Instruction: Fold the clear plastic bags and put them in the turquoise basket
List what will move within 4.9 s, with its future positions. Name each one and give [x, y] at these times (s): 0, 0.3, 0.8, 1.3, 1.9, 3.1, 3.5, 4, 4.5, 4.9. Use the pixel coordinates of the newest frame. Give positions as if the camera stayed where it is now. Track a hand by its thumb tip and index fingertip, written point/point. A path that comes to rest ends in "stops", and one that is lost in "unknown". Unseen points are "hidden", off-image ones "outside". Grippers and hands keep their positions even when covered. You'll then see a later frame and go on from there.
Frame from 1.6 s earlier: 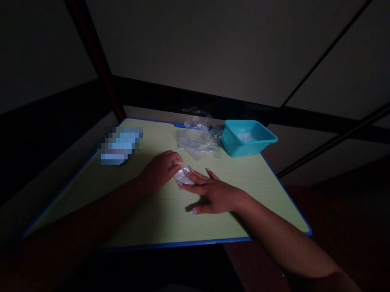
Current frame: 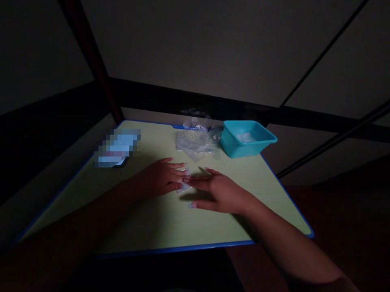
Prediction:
left hand: [182, 186]/[188, 184] [182, 185]/[188, 182] [182, 181]/[188, 180] [182, 177]/[191, 172] [187, 185]/[196, 176] [186, 181]/[192, 170] [181, 176]/[189, 165] [179, 177]/[188, 170] [176, 156]/[181, 153] [161, 139]/[173, 149]
right hand: [192, 209]/[182, 183] [191, 196]/[190, 190] [189, 198]/[184, 191] [187, 208]/[180, 191] [186, 209]/[182, 193] [186, 209]/[180, 190] [185, 209]/[179, 189] [186, 210]/[178, 188] [189, 195]/[179, 177] [182, 209]/[174, 183]

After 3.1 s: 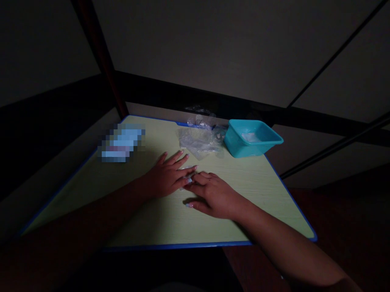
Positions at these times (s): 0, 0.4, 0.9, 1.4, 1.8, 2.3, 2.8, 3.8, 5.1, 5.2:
left hand: [189, 179]/[195, 169] [184, 173]/[192, 163] [182, 175]/[191, 169] [180, 154]/[185, 151] [166, 137]/[177, 147] [160, 134]/[178, 148] [170, 142]/[164, 154] [159, 132]/[157, 159] [188, 182]/[191, 170] [186, 181]/[189, 166]
right hand: [189, 207]/[183, 188] [188, 207]/[182, 187] [188, 208]/[181, 186] [192, 193]/[183, 174] [185, 207]/[177, 180] [182, 199]/[179, 165] [181, 202]/[175, 174] [186, 198]/[179, 171] [190, 201]/[189, 172] [189, 202]/[190, 171]

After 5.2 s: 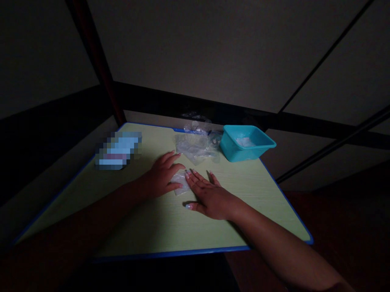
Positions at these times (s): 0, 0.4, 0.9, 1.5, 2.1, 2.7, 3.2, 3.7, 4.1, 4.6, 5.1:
left hand: [183, 186]/[186, 171] [179, 187]/[188, 171] [176, 158]/[174, 168] [181, 163]/[178, 178] [181, 189]/[187, 180] [178, 185]/[186, 173] [176, 181]/[185, 173] [177, 188]/[184, 172] [178, 191]/[183, 171] unknown
right hand: [185, 208]/[186, 176] [187, 209]/[185, 177] [185, 210]/[180, 178] [185, 214]/[176, 188] [184, 218]/[175, 190] [184, 218]/[176, 189] [185, 219]/[175, 190] [187, 202]/[185, 171] [188, 219]/[180, 186] [187, 215]/[187, 178] [186, 213]/[187, 177]

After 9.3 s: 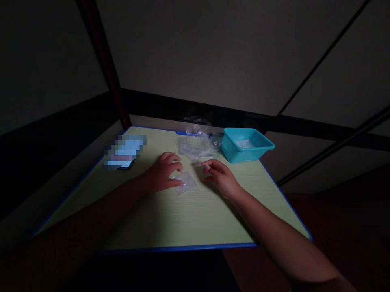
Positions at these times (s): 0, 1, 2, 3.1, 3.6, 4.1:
folded clear plastic bag: [185, 183] [184, 183] [183, 183] [188, 178] [191, 172] [190, 174]
left hand: [182, 183]/[181, 173] [182, 191]/[184, 180] [185, 185]/[185, 171] [185, 175]/[186, 177] [188, 169]/[189, 168] [189, 169]/[189, 171]
right hand: [205, 168]/[202, 167] [205, 166]/[201, 166] [190, 184]/[189, 188] [195, 177]/[194, 166] [194, 177]/[197, 177] [195, 175]/[198, 176]

